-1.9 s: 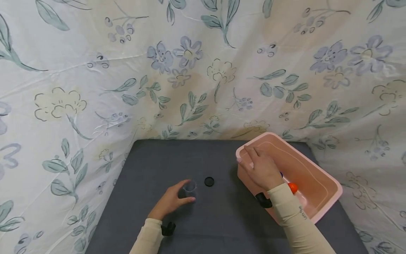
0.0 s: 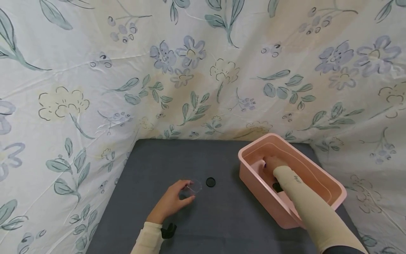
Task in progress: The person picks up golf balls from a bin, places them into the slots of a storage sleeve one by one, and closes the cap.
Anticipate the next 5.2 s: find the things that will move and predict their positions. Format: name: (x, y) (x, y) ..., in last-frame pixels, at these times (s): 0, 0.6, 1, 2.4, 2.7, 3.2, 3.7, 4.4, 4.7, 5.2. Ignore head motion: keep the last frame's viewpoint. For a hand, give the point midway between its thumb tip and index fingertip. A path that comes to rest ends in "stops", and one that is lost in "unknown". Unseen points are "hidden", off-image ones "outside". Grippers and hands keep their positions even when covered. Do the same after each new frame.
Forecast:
blue golf ball: (265, 165) (265, 166) (265, 166) (246, 160) (232, 168) (218, 176) (209, 183) (199, 189) (201, 189) (191, 197)

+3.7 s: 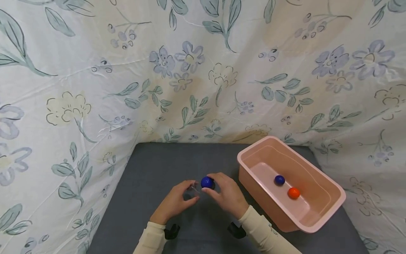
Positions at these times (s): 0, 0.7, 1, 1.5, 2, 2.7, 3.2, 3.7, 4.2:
blue golf ball: (207, 183) (199, 188) (200, 189) (189, 197) stops
right hand: (206, 184) (199, 189) (200, 189) (209, 180) (232, 167) (259, 157) (268, 159) (270, 165) (277, 174)

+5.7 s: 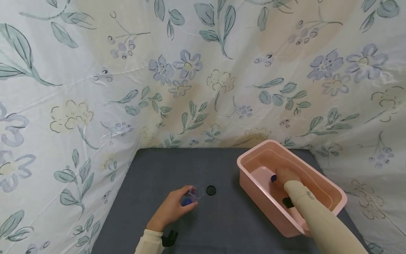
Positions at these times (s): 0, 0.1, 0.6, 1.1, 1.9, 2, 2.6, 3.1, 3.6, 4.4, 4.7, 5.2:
blue golf ball: (274, 179) (273, 177) (270, 170) (264, 168) (244, 167) (242, 168) (227, 175) (212, 184) (206, 187) (201, 193) (200, 194) (196, 199)
right hand: (278, 181) (277, 181) (271, 174) (265, 172) (245, 172) (241, 172) (227, 178) (213, 186) (206, 188) (205, 189) (220, 175) (247, 159)

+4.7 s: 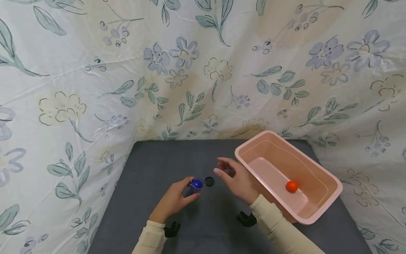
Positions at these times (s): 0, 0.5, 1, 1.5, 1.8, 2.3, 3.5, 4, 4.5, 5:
orange golf ball: (292, 186) (292, 186) (292, 186) (292, 186) (292, 186) (292, 186) hidden hidden hidden (283, 172)
right hand: (217, 166) (244, 149) (259, 147) (271, 150) (274, 157) (281, 171) (289, 184) unknown

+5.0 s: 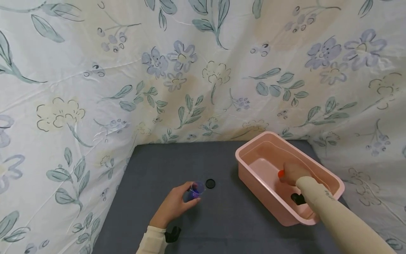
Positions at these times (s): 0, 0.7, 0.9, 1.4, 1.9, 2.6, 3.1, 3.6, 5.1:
orange golf ball: (281, 174) (270, 163) (261, 162) (241, 164) (220, 171) (209, 175) (202, 184) (200, 186) (197, 194)
right hand: (287, 179) (270, 167) (261, 166) (240, 170) (220, 174) (207, 177) (202, 184) (199, 185) (210, 181)

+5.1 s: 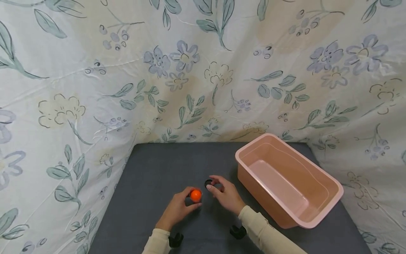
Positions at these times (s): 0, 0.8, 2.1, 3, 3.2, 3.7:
black round cap: (209, 183) (209, 183) (212, 185) (203, 185) (197, 189) (192, 192)
left hand: (201, 198) (196, 201) (195, 202) (189, 189) stops
right hand: (209, 183) (210, 184) (211, 185) (202, 188) (199, 194) (191, 195)

